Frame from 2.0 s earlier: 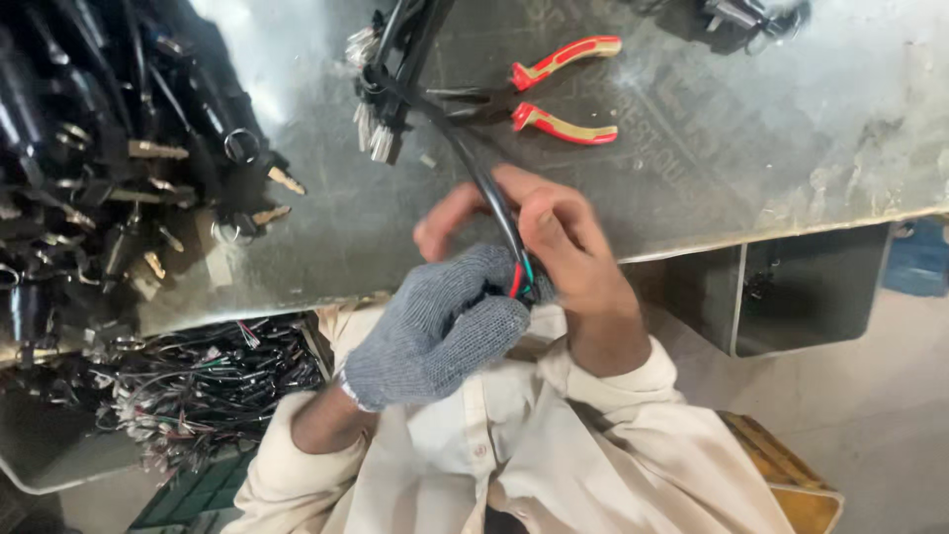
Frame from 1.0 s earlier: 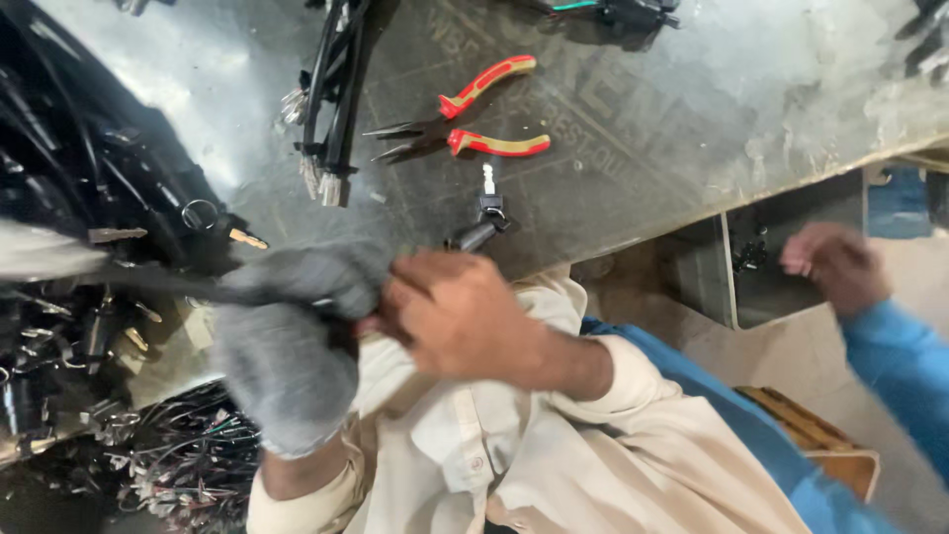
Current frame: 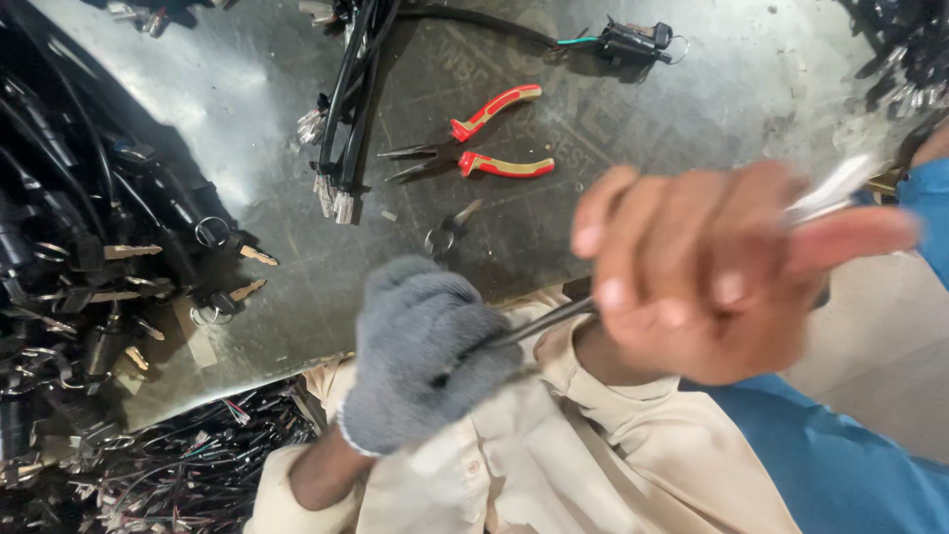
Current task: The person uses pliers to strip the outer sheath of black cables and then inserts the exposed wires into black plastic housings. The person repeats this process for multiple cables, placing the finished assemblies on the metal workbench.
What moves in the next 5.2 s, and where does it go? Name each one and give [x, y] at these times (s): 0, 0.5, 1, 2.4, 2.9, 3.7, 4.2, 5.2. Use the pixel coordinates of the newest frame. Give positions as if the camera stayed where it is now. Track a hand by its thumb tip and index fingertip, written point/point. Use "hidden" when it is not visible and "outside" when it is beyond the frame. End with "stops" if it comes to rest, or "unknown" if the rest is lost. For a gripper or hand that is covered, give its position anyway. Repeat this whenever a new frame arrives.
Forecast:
black ignition switch with cable and key: [534, 326] [425, 199] [406, 268] [379, 308] [387, 328] [432, 338] [445, 352] [504, 310]
left hand: [502, 355]/[487, 334] [426, 228]/[424, 182] [426, 285]/[417, 259] [452, 305]/[420, 276] [449, 341]/[440, 300] [432, 297]/[442, 269] [462, 309]/[479, 268] [495, 358]/[492, 316]
right hand: [940, 188]/[709, 289] [458, 250]/[455, 199] [528, 273]/[485, 237] [466, 292]/[457, 244] [467, 319]/[466, 276] [493, 300]/[475, 257] [491, 305]/[485, 262] [510, 301]/[514, 272]

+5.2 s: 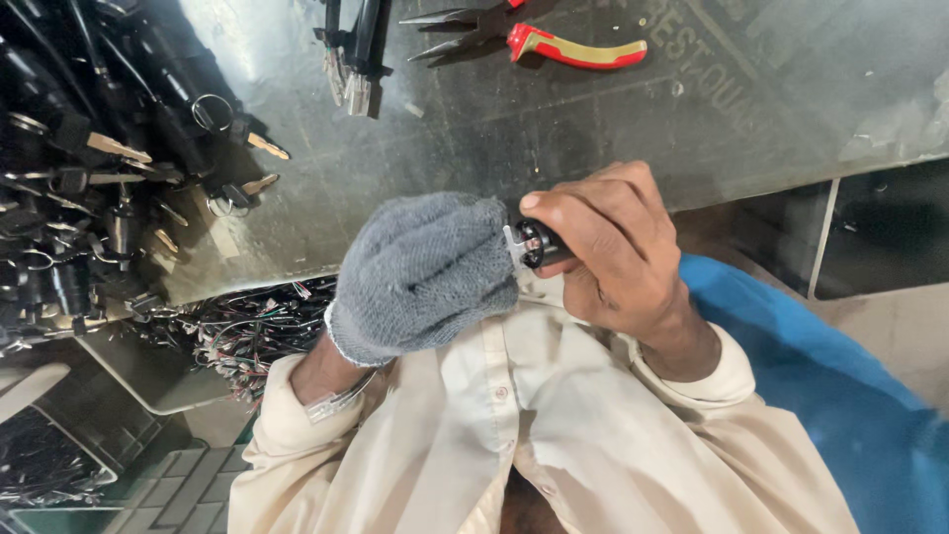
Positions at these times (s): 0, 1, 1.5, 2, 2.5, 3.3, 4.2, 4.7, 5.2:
black ignition switch with cable and key: [526, 245] [519, 252] [495, 264] [436, 202] [629, 320] [438, 150] [413, 207] [407, 181] [485, 157]
left hand: [510, 297]/[509, 250] [487, 282]/[508, 246] [472, 243]/[482, 167] [347, 198]/[341, 169] [618, 308]/[651, 262] [417, 177]/[401, 120] [478, 224]/[464, 191] [473, 214]/[436, 137] [493, 254]/[492, 196]
right hand: [537, 233]/[542, 200] [521, 256]/[535, 210] [567, 224]/[561, 173] [525, 201]/[550, 138] [874, 282]/[841, 282] [521, 194]/[519, 138] [505, 211]/[501, 158] [506, 198]/[496, 152] [557, 190]/[551, 163]

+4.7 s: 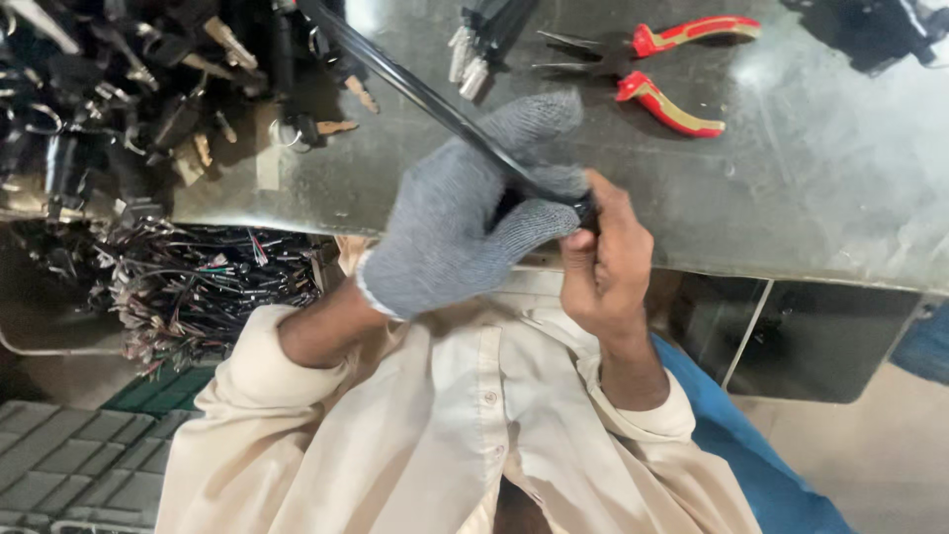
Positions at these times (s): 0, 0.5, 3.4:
black ignition switch with cable and key: [519, 175] [571, 179] [750, 18]
left hand: [565, 224]/[554, 145] [561, 265]/[581, 213] unknown
right hand: [578, 220]/[578, 178] [597, 230]/[589, 206] [678, 198]/[752, 138]

